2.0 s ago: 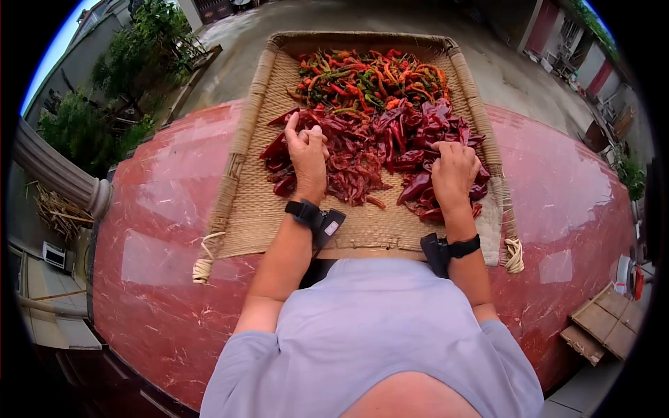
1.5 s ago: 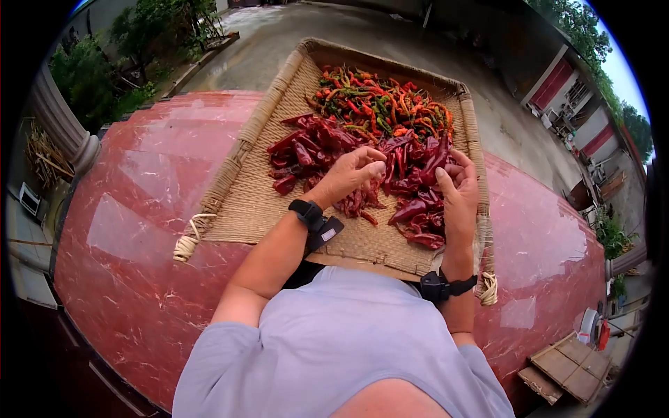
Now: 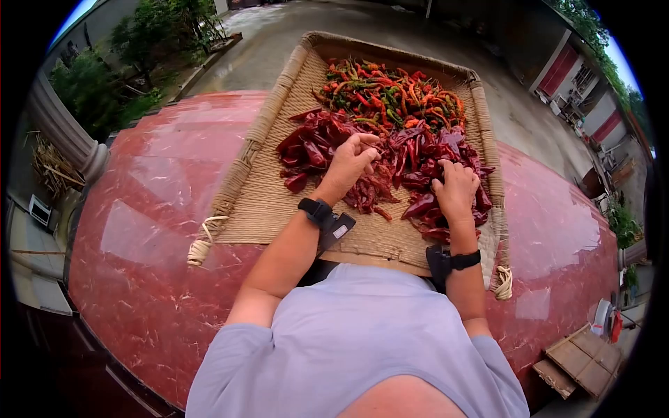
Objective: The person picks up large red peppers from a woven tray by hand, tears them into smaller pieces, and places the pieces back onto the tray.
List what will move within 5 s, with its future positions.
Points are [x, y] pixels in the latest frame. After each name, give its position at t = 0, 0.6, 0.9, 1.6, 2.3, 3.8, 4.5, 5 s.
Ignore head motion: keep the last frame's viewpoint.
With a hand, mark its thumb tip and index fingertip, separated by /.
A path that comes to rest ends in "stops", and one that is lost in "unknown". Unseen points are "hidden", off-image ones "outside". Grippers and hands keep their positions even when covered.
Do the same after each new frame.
broad pointed red pepper: [419, 207] [419, 207] [419, 207] [419, 207] [408, 199] [329, 127] [274, 188] [274, 188]
wide dark red pepper: [438, 173] [397, 170] [385, 137] hidden hidden hidden hidden hidden
tapered dark red pepper: hidden hidden hidden [426, 161] [329, 106] hidden hidden hidden
narrow dried red pepper: hidden hidden hidden hidden hidden [406, 180] [402, 168] [358, 121]
left hand: [375, 148]/[376, 140] [393, 160]/[396, 155] [366, 131]/[367, 131] [368, 134]/[366, 125] [331, 119]/[330, 121] [345, 133]/[364, 116] [394, 162]/[393, 158] [350, 129]/[349, 131]
right hand: [437, 182]/[442, 164] [403, 174]/[405, 167] [433, 162]/[436, 155] [431, 158]/[434, 155] [414, 184]/[417, 175] [397, 187]/[405, 171] [410, 166]/[413, 163] [430, 159]/[433, 150]

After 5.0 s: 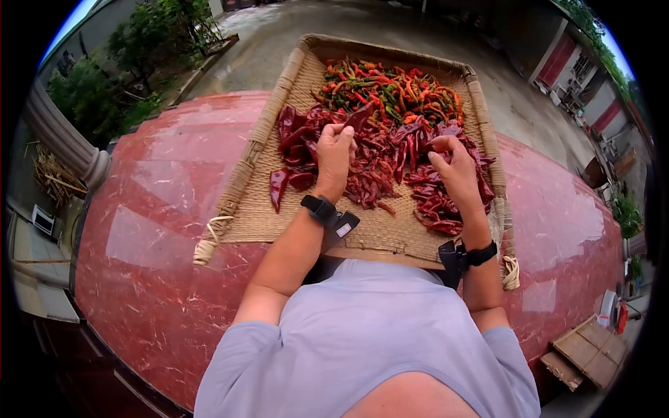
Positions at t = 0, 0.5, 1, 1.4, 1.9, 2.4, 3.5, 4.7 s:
glossy large red pepper: hidden [395, 165] [388, 167] [395, 160] [407, 143] [353, 111] hidden hidden
left hand: [350, 126]/[349, 129] [341, 126]/[333, 120] [385, 148]/[385, 145] [350, 129]/[352, 129] [390, 148]/[385, 140] [345, 123]/[345, 123] [345, 121]/[344, 122] [339, 118]/[340, 113]
right hand: [430, 153]/[433, 144] [404, 165]/[392, 157] [393, 159]/[390, 149] [404, 150]/[404, 140] [422, 142]/[420, 141] [436, 139]/[435, 135] [416, 144]/[419, 131] [408, 141]/[409, 135]

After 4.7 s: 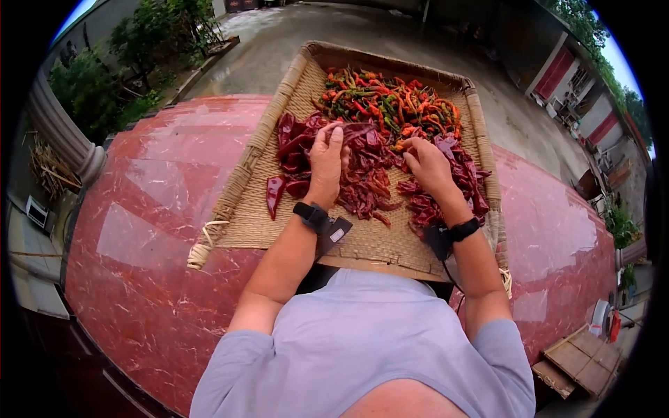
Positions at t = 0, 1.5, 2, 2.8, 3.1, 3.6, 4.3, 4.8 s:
large dried red pepper: hidden [439, 151] [389, 154] hidden hidden hidden hidden hidden
long dark red pepper: hidden hidden hidden hidden [377, 153] [333, 120] [304, 130] [304, 130]
left hand: [339, 128]/[339, 123] [334, 130]/[324, 118] [381, 155]/[377, 142] [345, 135]/[342, 124] [380, 153]/[376, 146] [325, 124]/[326, 125] [362, 146]/[363, 139] [373, 146]/[374, 146]
right hand: [406, 153]/[407, 147] [440, 159]/[444, 144] [397, 164]/[398, 150] [417, 150]/[408, 140] [378, 166]/[382, 157] [414, 142]/[417, 134] [408, 140]/[410, 136] [385, 151]/[387, 138]

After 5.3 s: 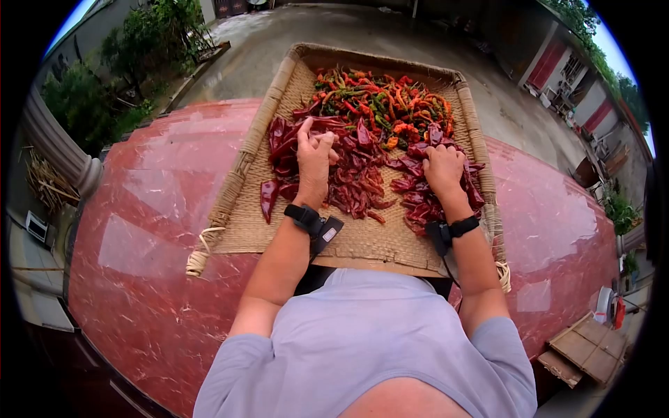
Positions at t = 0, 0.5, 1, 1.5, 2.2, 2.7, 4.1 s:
dried red pepper: [423, 153] [379, 164] hidden hidden hidden hidden hidden
dried red pepper: hidden hidden [410, 165] [370, 160] hidden hidden hidden
left hand: [329, 131]/[311, 119] [374, 158]/[372, 161] [334, 135]/[330, 126] [378, 162]/[380, 162] [373, 143]/[367, 127] [404, 150]/[403, 144] [371, 139]/[349, 114]
right hand: [427, 159]/[430, 153] [388, 165]/[387, 162] [416, 170]/[419, 162] [386, 168]/[384, 163] [452, 165]/[462, 155] [463, 157]/[463, 150] [417, 161]/[414, 154]

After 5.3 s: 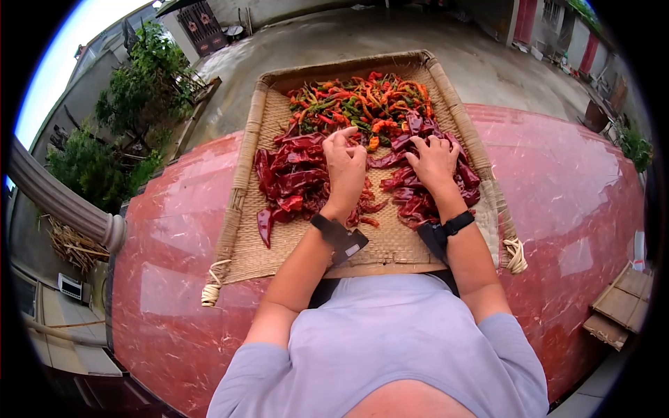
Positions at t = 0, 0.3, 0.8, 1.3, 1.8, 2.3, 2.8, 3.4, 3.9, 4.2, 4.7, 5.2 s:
wrinkled dark red pepper: hidden hidden [415, 149] [385, 159] hidden hidden hidden hidden hidden hidden hidden hidden
triangular dark red pepper: hidden hidden hidden hidden [384, 164] [357, 144] hidden hidden hidden hidden hidden hidden
long plump red pepper: hidden hidden hidden hidden hidden hidden hidden [395, 142] [298, 159] stops
stubby dark red pepper: hidden hidden hidden hidden hidden hidden hidden hidden hidden [401, 137] [385, 130] [309, 139]
left hand: [360, 146]/[357, 132] [380, 165]/[384, 157] [378, 169]/[383, 162] [368, 158]/[369, 156] [313, 149]/[290, 140] [357, 149]/[352, 140] [314, 146]/[282, 134] [367, 187]/[366, 175] [339, 160]/[338, 152] [323, 156]/[309, 130] [357, 152]/[357, 148] [322, 142]/[289, 146]
right hand: [410, 154]/[416, 137] [423, 152]/[427, 138] [424, 149]/[417, 144] [403, 154]/[400, 146] [393, 156]/[381, 152] [371, 148]/[372, 144] [402, 160]/[396, 150] [404, 144]/[406, 143] [372, 125]/[371, 117] [416, 135]/[417, 121] [396, 133]/[400, 127] [420, 149]/[422, 139]

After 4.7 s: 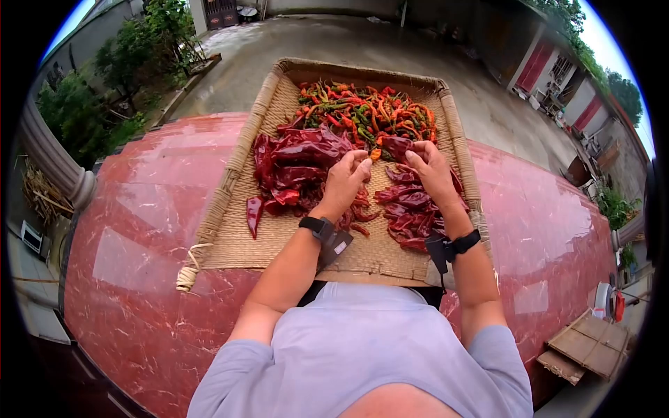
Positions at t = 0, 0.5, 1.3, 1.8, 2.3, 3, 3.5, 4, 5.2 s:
stubby dark red pepper: [397, 146] [322, 137] hidden hidden hidden hidden hidden hidden hidden
red and orange dried pepper: hidden hidden hidden hidden [400, 146] [326, 129] hidden hidden hidden
small dark red pepper: hidden hidden hidden hidden hidden hidden [396, 194] [387, 181] hidden
left hand: [369, 161]/[368, 157] [337, 143]/[299, 139] [371, 160]/[369, 159] [340, 150]/[338, 135] [362, 159]/[360, 148] [320, 141]/[314, 135] [375, 179]/[377, 168] [384, 187]/[384, 178] [373, 174]/[372, 162]
right hand: [408, 152]/[411, 147] [422, 171]/[426, 162] [399, 170]/[402, 170] [405, 171]/[407, 168] [404, 156]/[403, 153] [417, 169]/[415, 162] [402, 194]/[399, 188] [395, 184]/[396, 175] [381, 188]/[382, 179]

